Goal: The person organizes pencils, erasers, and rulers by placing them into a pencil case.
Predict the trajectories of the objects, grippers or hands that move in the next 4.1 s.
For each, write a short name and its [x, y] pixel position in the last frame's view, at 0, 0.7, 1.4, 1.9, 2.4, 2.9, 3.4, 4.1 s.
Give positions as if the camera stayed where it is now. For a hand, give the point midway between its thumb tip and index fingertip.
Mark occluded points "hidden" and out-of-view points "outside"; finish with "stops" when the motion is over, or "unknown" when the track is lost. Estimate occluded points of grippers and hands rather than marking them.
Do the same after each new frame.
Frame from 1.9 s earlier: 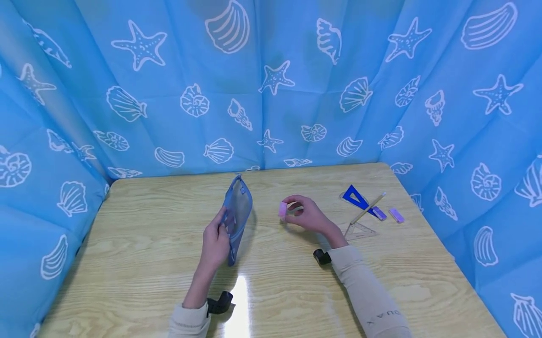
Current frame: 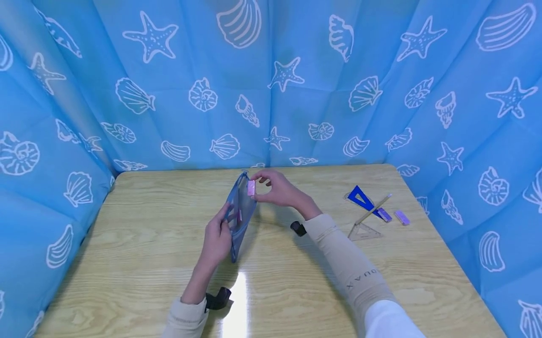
pink eraser: [252, 188] [249, 187] [241, 205] stops
right hand: [256, 188] [252, 186] [259, 185] [275, 199] [300, 206] [319, 207] [347, 206] [364, 211]

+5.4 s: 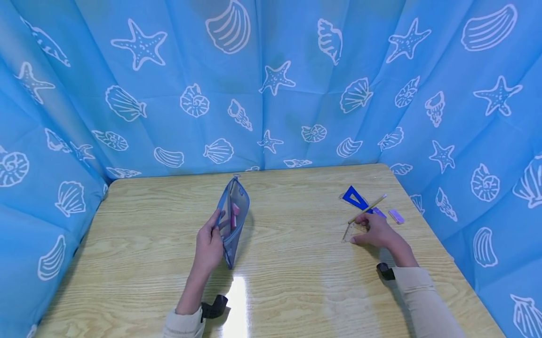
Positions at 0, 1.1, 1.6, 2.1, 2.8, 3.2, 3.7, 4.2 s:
clear triangle ruler: [353, 234] [354, 233] [351, 233] [347, 230] [339, 229] [330, 225] [324, 223] [316, 222]
right hand: [354, 229] [361, 230] [359, 228] [353, 223] [344, 220] [336, 217] [330, 214] [324, 213]

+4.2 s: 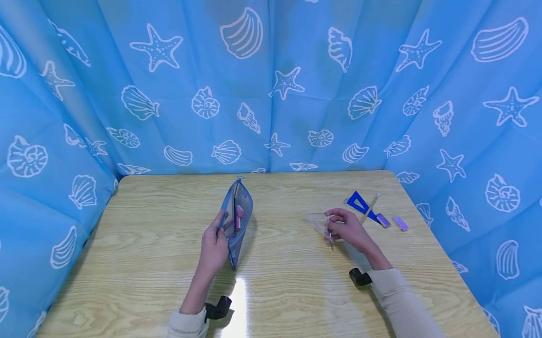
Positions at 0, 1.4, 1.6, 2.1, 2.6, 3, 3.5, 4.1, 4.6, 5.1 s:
clear triangle ruler: [321, 224] [288, 217] [282, 215] [273, 209] [265, 203] [261, 199] [254, 197] [245, 200] [243, 203] [241, 209]
right hand: [328, 217] [297, 212] [291, 209] [284, 204] [275, 196] [272, 194] [264, 194] [257, 191] [253, 192] [251, 196]

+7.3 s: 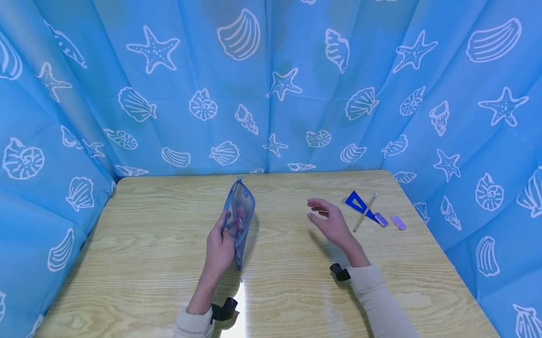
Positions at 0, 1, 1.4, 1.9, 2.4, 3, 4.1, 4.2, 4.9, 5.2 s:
right hand: [310, 207] [357, 207] [364, 207] [367, 207] [367, 208] [365, 206] [359, 207] stops

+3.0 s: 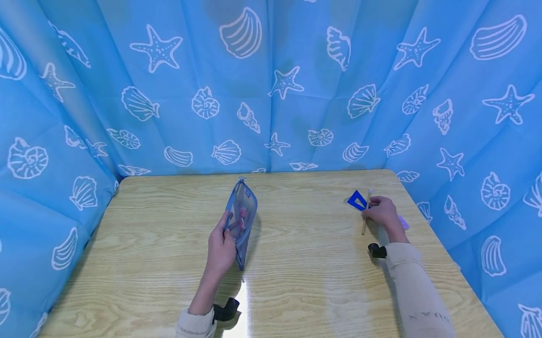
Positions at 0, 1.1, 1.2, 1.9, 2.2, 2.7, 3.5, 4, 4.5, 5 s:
yellow pencil: [366, 213] [362, 213] [362, 212] [365, 213] [366, 213] [367, 212] [357, 210] [351, 213] [342, 213] [328, 213]
right hand: [367, 205] [361, 206] [361, 206] [362, 207] [364, 208] [365, 207] [357, 204] [350, 205] [342, 206] [328, 205]

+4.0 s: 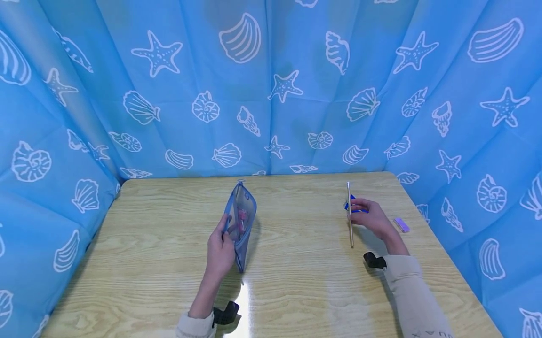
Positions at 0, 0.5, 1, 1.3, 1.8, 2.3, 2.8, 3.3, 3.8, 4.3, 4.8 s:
yellow pencil: [350, 215] [341, 215] [326, 215] [318, 213] [302, 210] [286, 198] [270, 187] [257, 190] [248, 200] [245, 207] [242, 213]
right hand: [350, 207] [342, 208] [327, 207] [318, 204] [304, 201] [289, 193] [273, 185] [261, 185] [253, 194] [250, 201] [247, 206]

